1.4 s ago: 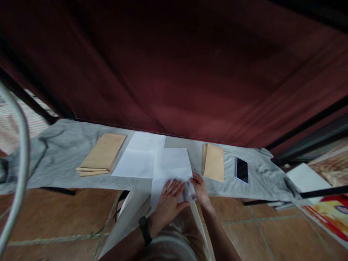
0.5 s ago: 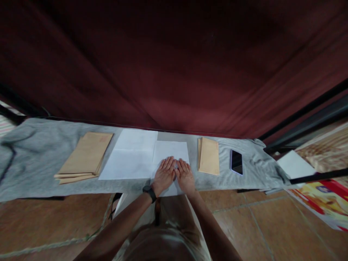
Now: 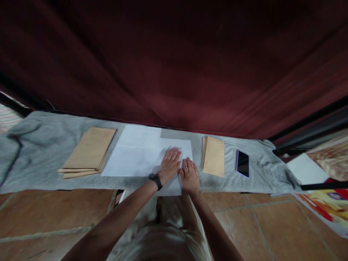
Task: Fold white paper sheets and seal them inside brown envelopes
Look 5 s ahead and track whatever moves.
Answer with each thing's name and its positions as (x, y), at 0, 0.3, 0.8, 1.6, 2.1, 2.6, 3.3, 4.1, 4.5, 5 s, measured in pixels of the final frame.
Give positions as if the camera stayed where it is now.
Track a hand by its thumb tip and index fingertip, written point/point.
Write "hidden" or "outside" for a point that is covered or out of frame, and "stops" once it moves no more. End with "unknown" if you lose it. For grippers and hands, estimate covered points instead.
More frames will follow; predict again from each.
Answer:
white paper sheet: (173, 164) (173, 164) (173, 164) (174, 160) (175, 158) (175, 159) (177, 161) (180, 164) (179, 160) (176, 158)
left hand: (179, 162)/(180, 153) (181, 154)/(180, 145) (172, 155)/(171, 147) (171, 185)/(181, 179) (176, 189)/(180, 176) (173, 190)/(178, 178) (159, 188)/(170, 185) (160, 182)/(163, 179) (161, 168)/(158, 172) (160, 163)/(156, 169)
right hand: (182, 171)/(184, 160) (182, 171)/(184, 160) (181, 171)/(184, 160) (180, 163)/(181, 154) (177, 165)/(175, 156) (184, 172)/(185, 162) (195, 190)/(192, 178) (197, 184)/(193, 181) (196, 173)/(193, 176) (195, 167)/(193, 169)

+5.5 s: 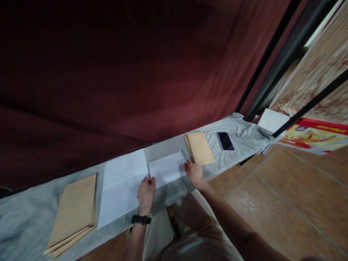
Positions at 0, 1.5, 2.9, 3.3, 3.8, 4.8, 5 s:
left hand: (153, 178)/(153, 182) (171, 169)/(165, 162) (168, 174)/(160, 166) (172, 184)/(169, 174) (172, 184)/(169, 174) (169, 184)/(162, 176) (169, 185)/(164, 177)
right hand: (186, 164)/(187, 166) (175, 172)/(172, 164) (175, 166)/(176, 157) (175, 162)/(174, 155) (175, 156)/(172, 156) (185, 173)/(182, 165) (172, 179)/(167, 175)

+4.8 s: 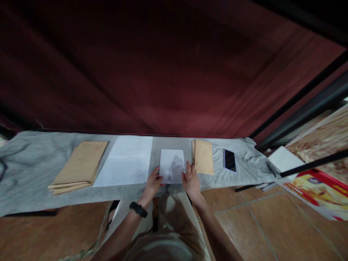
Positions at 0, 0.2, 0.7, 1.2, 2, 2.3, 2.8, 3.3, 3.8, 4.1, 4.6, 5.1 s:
left hand: (164, 176)/(161, 167) (164, 177)/(162, 168) (165, 177)/(160, 169) (164, 175)/(161, 169) (163, 176)/(159, 169) (161, 179)/(160, 172) (173, 168)/(170, 159) (166, 186)/(168, 175) (163, 187)/(170, 179) (160, 186)/(167, 181) (159, 183)/(161, 182) (159, 173)/(159, 176)
right hand: (182, 172)/(183, 164) (169, 173)/(165, 167) (167, 157)/(167, 150) (166, 159)/(166, 152) (174, 188)/(173, 175) (173, 187)/(172, 175) (173, 187)/(172, 175) (172, 187)/(172, 175) (173, 187)/(172, 175) (176, 187)/(172, 178) (180, 183)/(177, 181) (183, 172)/(182, 173)

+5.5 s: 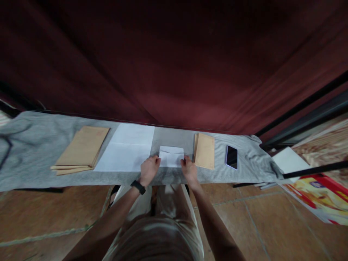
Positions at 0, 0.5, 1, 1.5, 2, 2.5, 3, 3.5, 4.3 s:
white paper sheet: (171, 157) (172, 155) (172, 155) (171, 155) (172, 155) (171, 155) (171, 155) (171, 156) (175, 149)
left hand: (159, 159)/(158, 162) (160, 154)/(158, 156) (161, 152)/(158, 153) (161, 152)/(159, 150) (170, 158)/(170, 149) (166, 159)/(168, 149) (167, 157)/(164, 148) (164, 158)/(162, 149) (165, 154)/(166, 153)
right hand: (183, 161)/(184, 159) (183, 157)/(185, 154) (182, 154)/(184, 152) (172, 158)/(173, 150) (173, 156)/(172, 150) (167, 157)/(167, 150) (175, 159)/(178, 150) (176, 159)/(181, 151) (188, 153)/(183, 150)

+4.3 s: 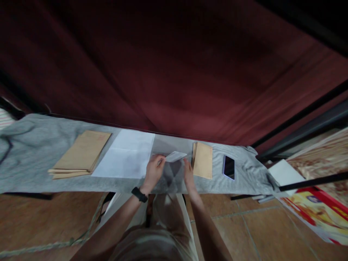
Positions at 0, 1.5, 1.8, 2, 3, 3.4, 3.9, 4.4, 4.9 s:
white paper sheet: (175, 157) (168, 165) stops
left hand: (165, 161)/(166, 160) (163, 168)/(159, 167) (158, 170)/(156, 164) (158, 170)/(157, 164) (166, 170)/(164, 161) (166, 171)/(163, 161) (165, 171)/(163, 161) (171, 178)/(173, 168) (167, 185)/(169, 174)
right hand: (187, 161)/(182, 158) (178, 166)/(177, 165) (181, 166)/(181, 160) (173, 168)/(172, 160) (172, 172)/(174, 163) (176, 172)/(179, 163) (174, 173)/(176, 164) stops

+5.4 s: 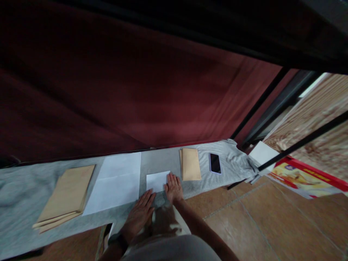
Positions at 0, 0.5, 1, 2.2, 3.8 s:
left hand: (152, 207)/(155, 195) (160, 192)/(160, 183) (161, 189)/(161, 179) (158, 186)/(160, 176) (150, 186)/(146, 178)
right hand: (165, 185)/(168, 176) (166, 185)/(168, 176) (166, 186)/(168, 176) (160, 182)/(160, 174) (167, 177)/(167, 179)

